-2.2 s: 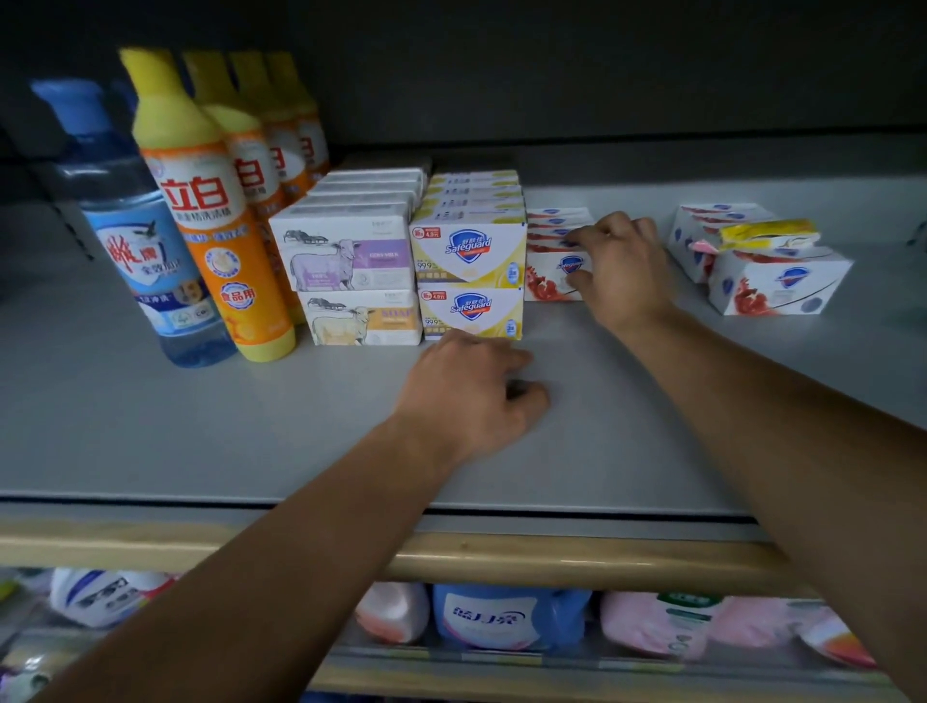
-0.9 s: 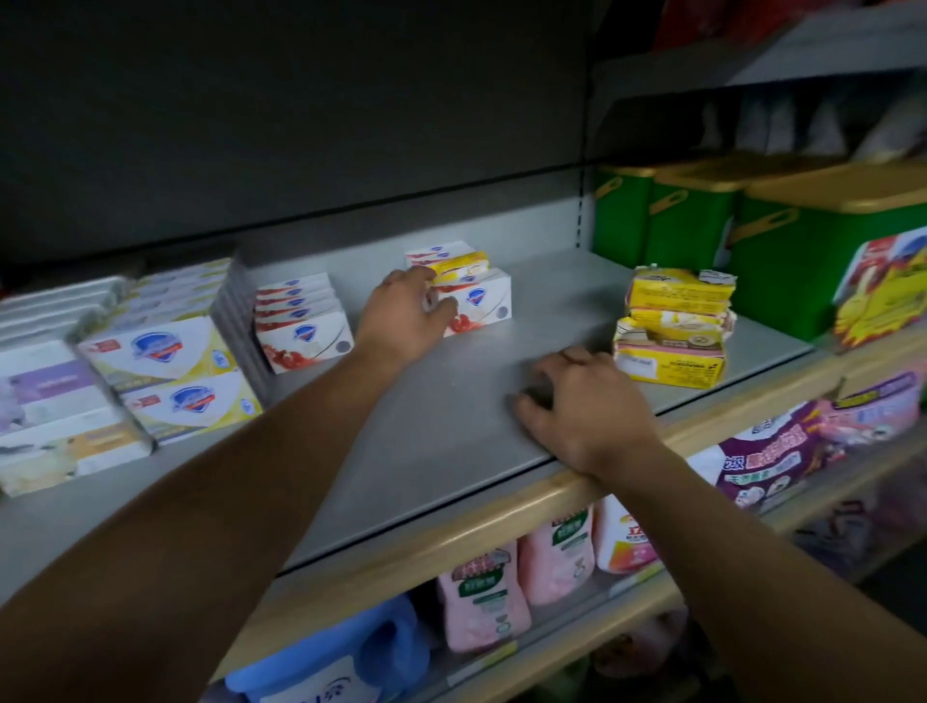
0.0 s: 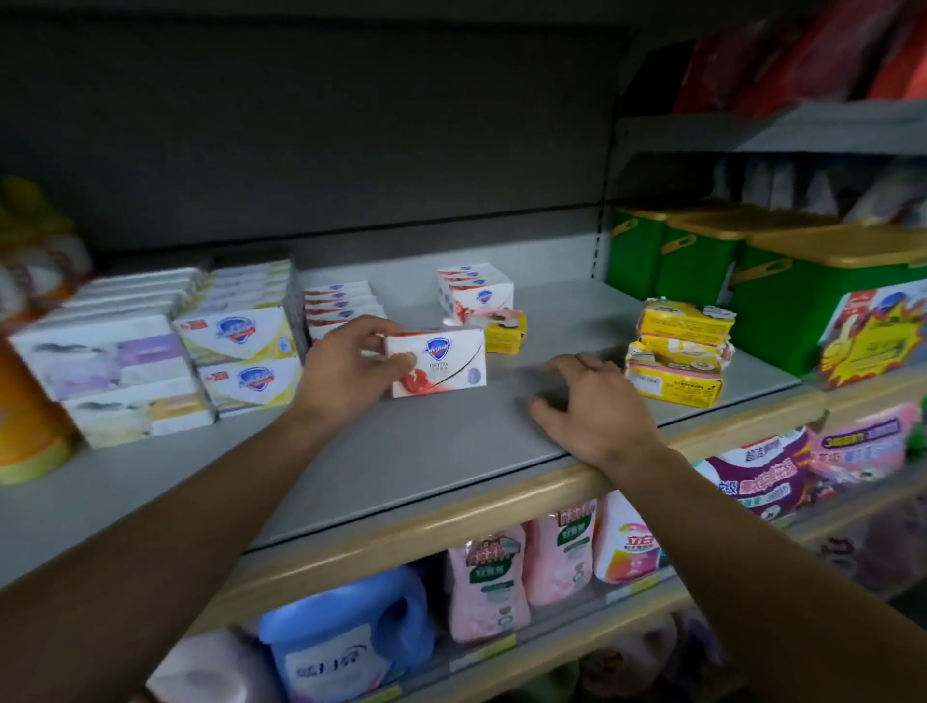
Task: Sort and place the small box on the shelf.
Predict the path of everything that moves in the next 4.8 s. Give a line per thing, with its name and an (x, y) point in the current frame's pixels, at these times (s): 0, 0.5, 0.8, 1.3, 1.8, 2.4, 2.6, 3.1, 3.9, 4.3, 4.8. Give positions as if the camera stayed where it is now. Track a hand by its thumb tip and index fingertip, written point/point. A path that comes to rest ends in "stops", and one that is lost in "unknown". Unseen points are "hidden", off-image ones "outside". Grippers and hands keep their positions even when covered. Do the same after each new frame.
white pomegranate soap box: (436, 361) (324, 406) (336, 394) (329, 401) (330, 395) (351, 389) (378, 399) (350, 363) (349, 346) stops
crumpled yellow soap pack: (500, 332) (500, 332) (500, 332) (500, 332) (500, 332) (500, 332) (500, 332) (500, 332) (500, 332) (474, 344) (435, 355)
left hand: (408, 358)/(399, 336) (282, 390)/(290, 407) (264, 363)/(291, 405) (269, 366)/(293, 389) (294, 402)/(297, 379) (305, 407)/(312, 382) (302, 410)/(303, 394) (301, 448)/(296, 441) (347, 420)/(346, 394) (411, 402)/(404, 387) (408, 377)/(395, 335)
right hand: (533, 398)/(547, 371) (352, 439)/(353, 360) (372, 371)/(368, 400) (362, 397)/(357, 371) (373, 418)/(363, 376) (375, 408)/(377, 361) (392, 397)/(407, 351) (365, 367)/(360, 320) (420, 335)/(438, 298) (465, 357)/(490, 327) (441, 324)/(424, 350)

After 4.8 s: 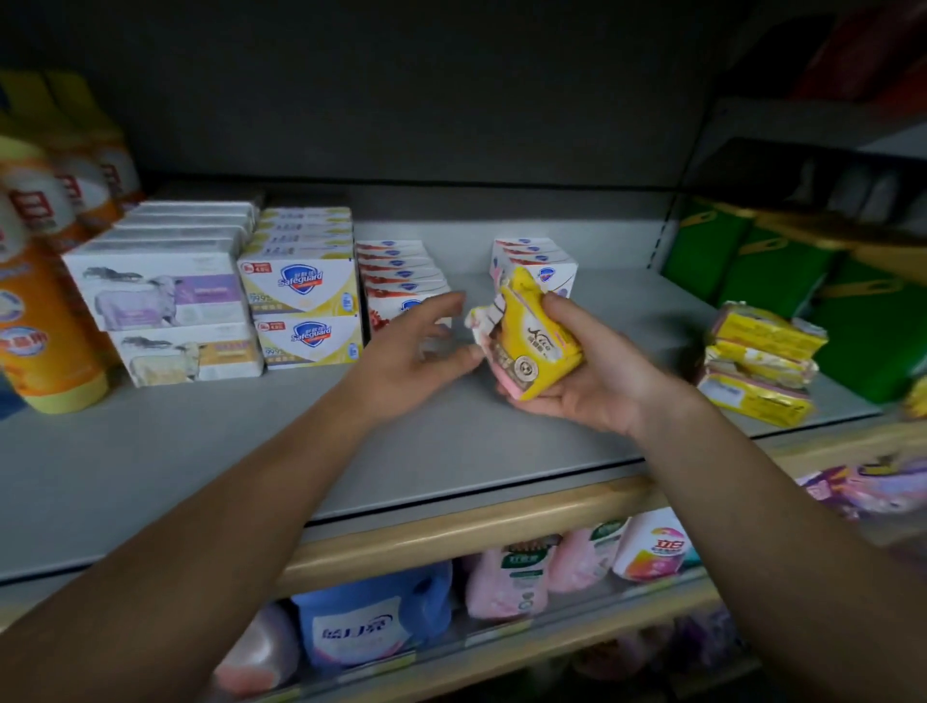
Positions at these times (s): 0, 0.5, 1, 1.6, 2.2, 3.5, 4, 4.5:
white pomegranate soap box: (549, 277) (549, 277) (549, 277) (549, 277) (537, 280) (490, 341) stops
crumpled yellow soap pack: (530, 338) (473, 352) (741, 321) (754, 354) (746, 359) stops
left hand: (483, 355)/(468, 307) (484, 346)/(476, 341) (581, 399)/(562, 357) (600, 431)/(575, 387) (499, 391)/(474, 358) (450, 291)/(457, 337) (464, 312)/(464, 300) (464, 343)/(469, 323)
right hand: (532, 303)/(500, 328) (501, 355)/(496, 341) (742, 322)/(755, 288) (745, 354)/(760, 348) (525, 287)/(544, 246) (524, 342)/(521, 343) (524, 355)/(532, 310) (517, 376)/(530, 326)

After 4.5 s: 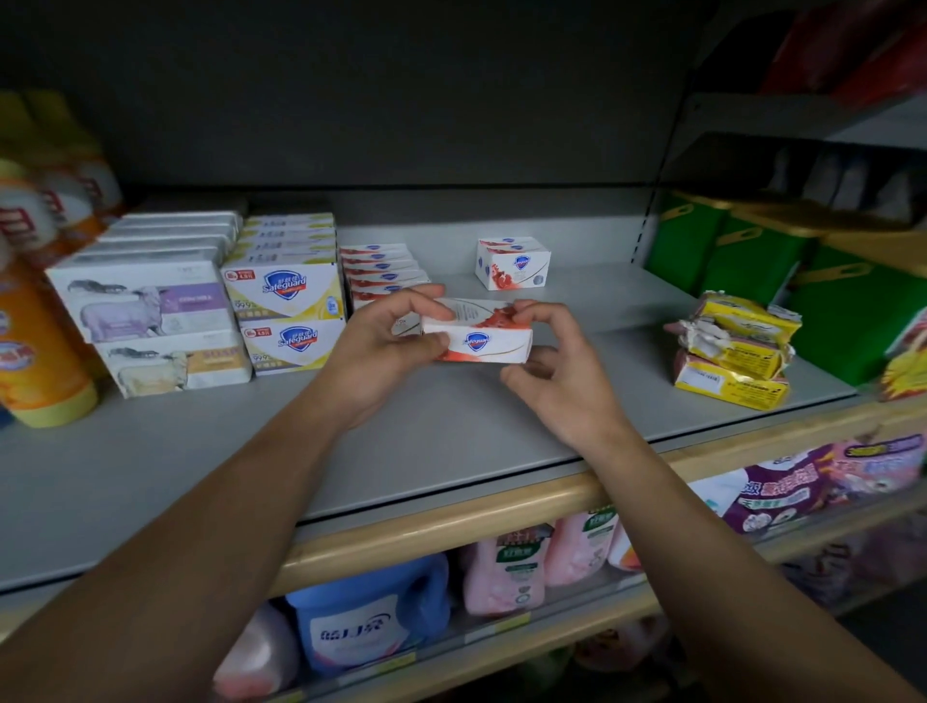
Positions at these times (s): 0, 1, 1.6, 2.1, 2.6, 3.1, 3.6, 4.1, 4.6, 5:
white pomegranate soap box: (477, 332) (399, 330) stops
white pomegranate soap box: (519, 270) (519, 270) (511, 268) (496, 300) (385, 364) (378, 357) (378, 360) (404, 323) (388, 261) (392, 266)
left hand: (447, 341)/(451, 320) (364, 403)/(356, 375) (360, 373)/(354, 375) (355, 375)/(352, 369) (353, 368)/(347, 313) (319, 325)/(341, 387) (342, 357)/(346, 343) (363, 374)/(349, 317) (377, 413)/(369, 381) (374, 413)/(370, 379)
right hand: (501, 372)/(511, 321) (424, 320)/(419, 289) (495, 294)/(507, 238) (498, 291)/(492, 263) (388, 349)/(374, 320) (406, 318)/(408, 357) (415, 338)/(406, 312) (444, 322)/(425, 279) (408, 242)/(388, 216) (413, 245)/(392, 223)

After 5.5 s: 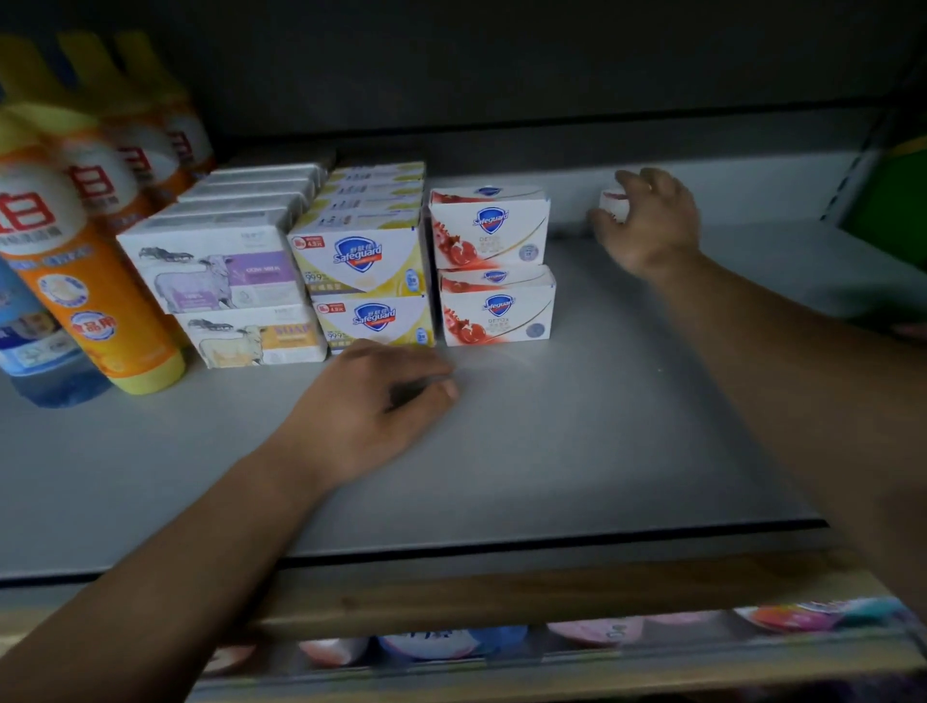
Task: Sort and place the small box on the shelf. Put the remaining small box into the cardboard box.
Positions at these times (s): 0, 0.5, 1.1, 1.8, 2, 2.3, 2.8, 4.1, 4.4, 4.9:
white pomegranate soap box: (626, 210) (612, 225) (644, 223) (387, 366) (410, 364) (415, 379) (455, 360) (488, 254) stops
left hand: (452, 380)/(442, 385) (450, 380)/(428, 391) (449, 376)/(447, 382) (380, 312)/(392, 330) (365, 293)/(407, 370) (375, 298)/(412, 354) (434, 394)/(426, 319) (514, 406)/(516, 359) (726, 396)/(722, 363) (767, 356)/(781, 352)
right hand: (596, 210)/(623, 172) (618, 247)/(619, 193) (633, 227)/(633, 179) (460, 402)/(460, 285) (469, 319)/(483, 353) (467, 362)/(475, 332) (527, 379)/(529, 308) (659, 289)/(670, 236) outside outside

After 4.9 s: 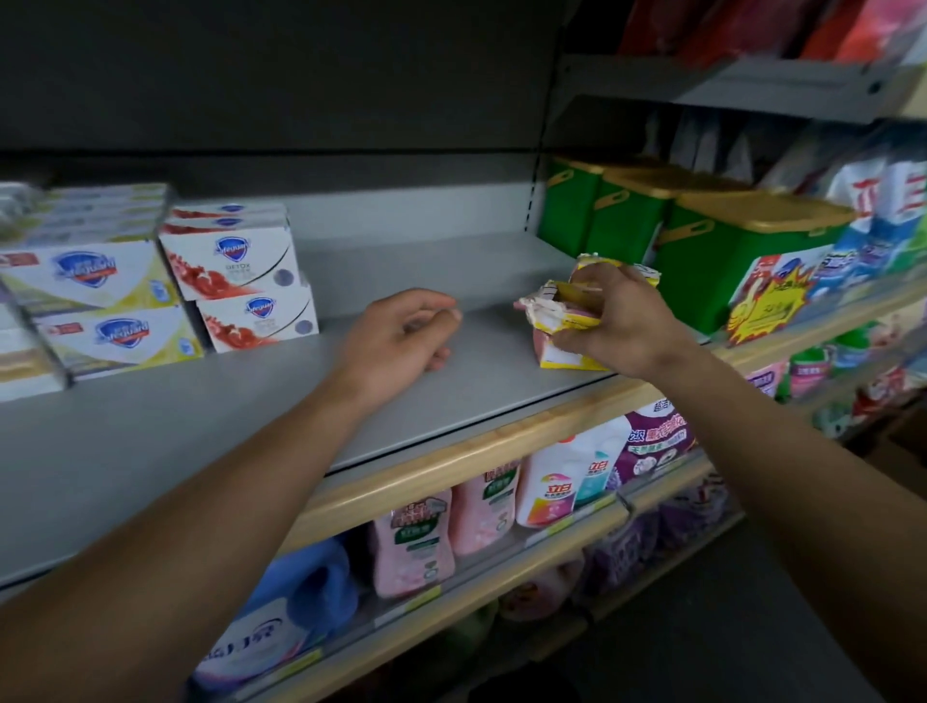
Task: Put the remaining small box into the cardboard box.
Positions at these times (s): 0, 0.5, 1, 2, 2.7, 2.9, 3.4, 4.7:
crumpled yellow soap pack: (565, 315) (419, 312) (432, 331) outside outside outside outside outside
yellow soap pack: (569, 352) (569, 352) (554, 355) outside outside outside outside outside
left hand: (450, 313)/(458, 309) (419, 311)/(426, 307) (428, 335)/(435, 319) (873, 505)/(863, 501) outside outside outside outside
right hand: (554, 341)/(572, 282) (473, 330)/(492, 281) (530, 352)/(571, 307) outside outside outside outside outside

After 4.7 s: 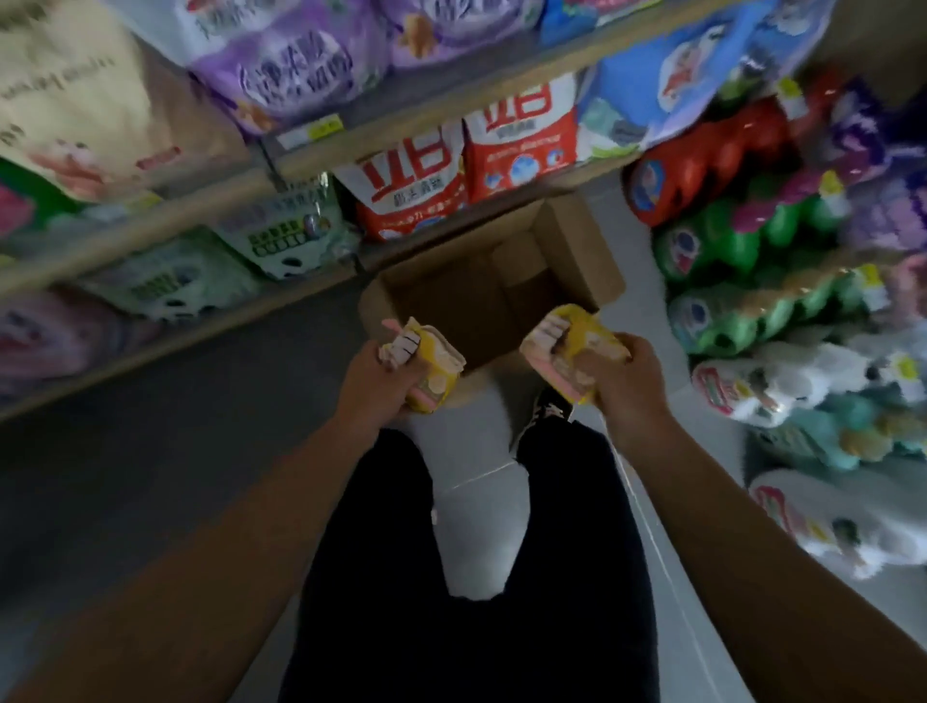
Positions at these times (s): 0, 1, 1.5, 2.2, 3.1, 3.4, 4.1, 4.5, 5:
crumpled yellow soap pack: (424, 364) (445, 325) (406, 392) hidden hidden hidden hidden hidden hidden
yellow soap pack: (572, 352) (477, 308) (453, 369) hidden hidden hidden hidden hidden hidden
left hand: (427, 361)/(413, 352) (445, 331)/(442, 336) (389, 500)/(392, 494) outside outside outside outside outside outside
right hand: (574, 356)/(596, 339) (481, 313)/(497, 311) (459, 460)/(465, 435) outside outside outside outside outside outside

